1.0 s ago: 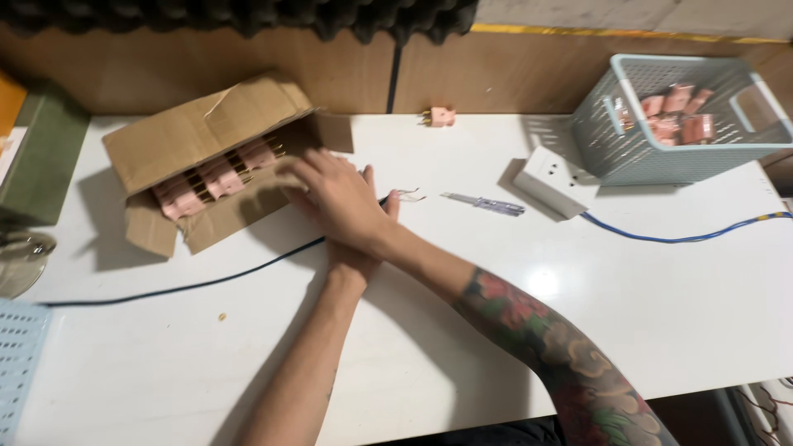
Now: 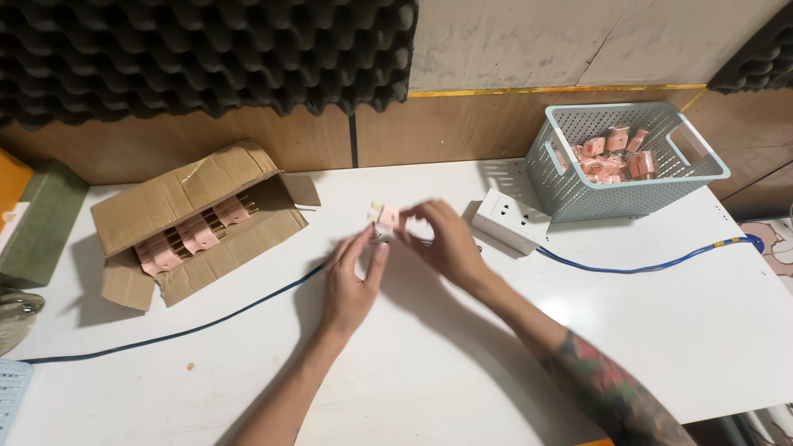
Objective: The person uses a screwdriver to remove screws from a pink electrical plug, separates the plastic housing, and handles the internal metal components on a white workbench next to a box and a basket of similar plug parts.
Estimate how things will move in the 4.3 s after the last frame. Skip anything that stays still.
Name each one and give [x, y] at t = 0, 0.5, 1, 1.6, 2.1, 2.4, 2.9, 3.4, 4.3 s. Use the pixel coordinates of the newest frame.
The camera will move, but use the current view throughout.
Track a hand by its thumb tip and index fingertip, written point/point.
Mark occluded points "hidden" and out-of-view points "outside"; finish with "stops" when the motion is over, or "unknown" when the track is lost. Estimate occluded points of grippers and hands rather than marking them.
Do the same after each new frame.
pink two-pin plug: [387, 217] [386, 241] [402, 251] [417, 260] [414, 261] [424, 271] [423, 281] stops
clear-handled tester screwdriver: [440, 242] [442, 241] [454, 228] [478, 242] [474, 251] [476, 249] [454, 264] [449, 270] [435, 269]
left hand: [384, 247]/[375, 229] [386, 251]/[386, 228] [406, 263]/[392, 240] [421, 274]/[419, 253] [397, 258]/[412, 250] [420, 276]/[428, 252] [429, 301]/[418, 280] [430, 301]/[419, 283] [429, 303]/[422, 286]
right hand: [401, 234]/[404, 215] [455, 256]/[454, 231] [457, 237]/[462, 225] [478, 242]/[482, 234] [477, 250]/[485, 228] [480, 248]/[490, 226] [452, 266]/[457, 232] [446, 274]/[448, 240] [432, 272]/[421, 245]

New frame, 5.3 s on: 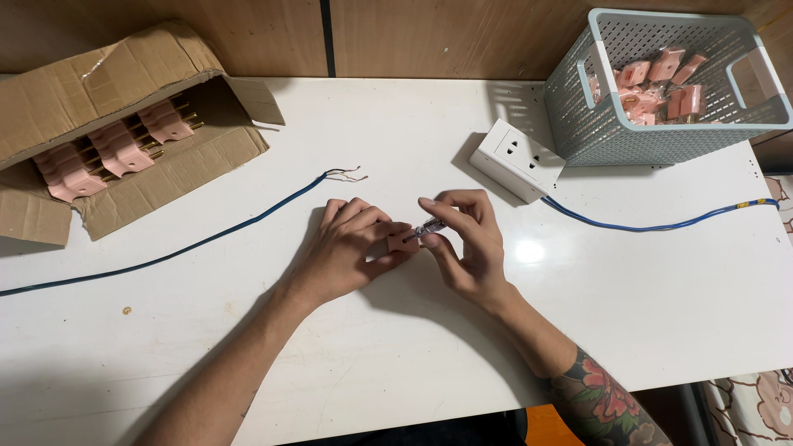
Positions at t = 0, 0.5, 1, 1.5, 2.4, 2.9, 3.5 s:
clear-handled tester screwdriver: [426, 229] [426, 229] [427, 226] [426, 228] [428, 227] [440, 224] [432, 185]
left hand: [409, 259]/[406, 234] [409, 258]/[406, 234] [408, 259]/[406, 232] [407, 259]/[406, 233] [409, 256]/[408, 233] [400, 248]/[403, 225] [383, 230]/[400, 226]
right hand: [430, 234]/[427, 199] [434, 232]/[424, 203] [434, 229]/[428, 204] [430, 232]/[427, 202] [425, 237]/[429, 199] [448, 230]/[452, 200] [453, 195]/[449, 168]

